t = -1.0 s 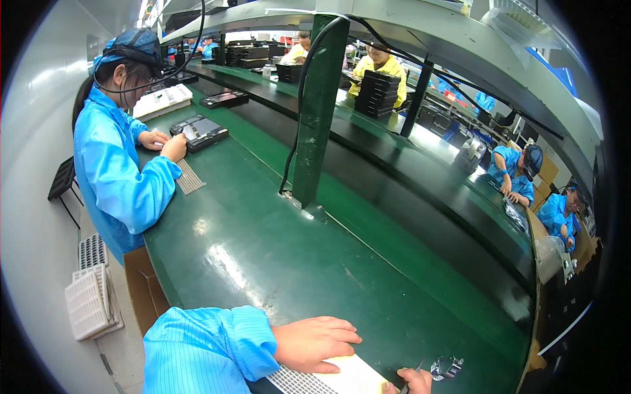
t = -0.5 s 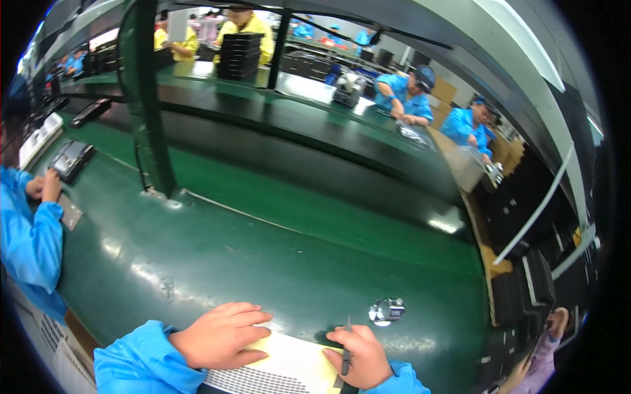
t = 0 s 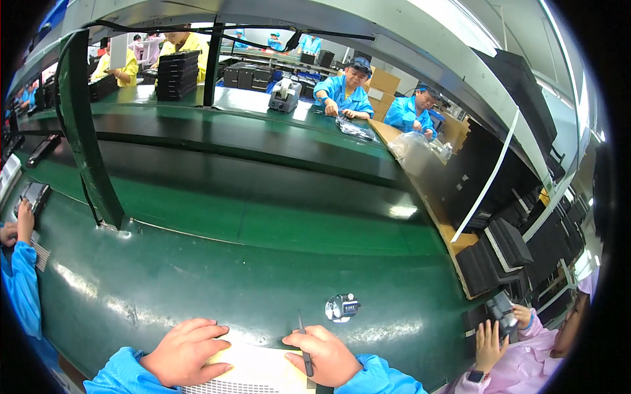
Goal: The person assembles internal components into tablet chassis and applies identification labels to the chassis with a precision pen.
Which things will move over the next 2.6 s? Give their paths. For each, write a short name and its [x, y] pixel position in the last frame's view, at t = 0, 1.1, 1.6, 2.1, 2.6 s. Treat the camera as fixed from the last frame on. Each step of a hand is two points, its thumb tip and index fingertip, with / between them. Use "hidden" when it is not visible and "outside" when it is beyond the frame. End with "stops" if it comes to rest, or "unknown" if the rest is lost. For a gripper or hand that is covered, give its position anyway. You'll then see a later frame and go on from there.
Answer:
black precision pen (tweezer-like tool): [306, 349] [304, 345] [301, 347] [385, 326] [362, 319]
right hand: [286, 359]/[285, 341] [289, 355]/[288, 341] [287, 355]/[286, 340] [354, 324]/[367, 308] [339, 320]/[353, 295]

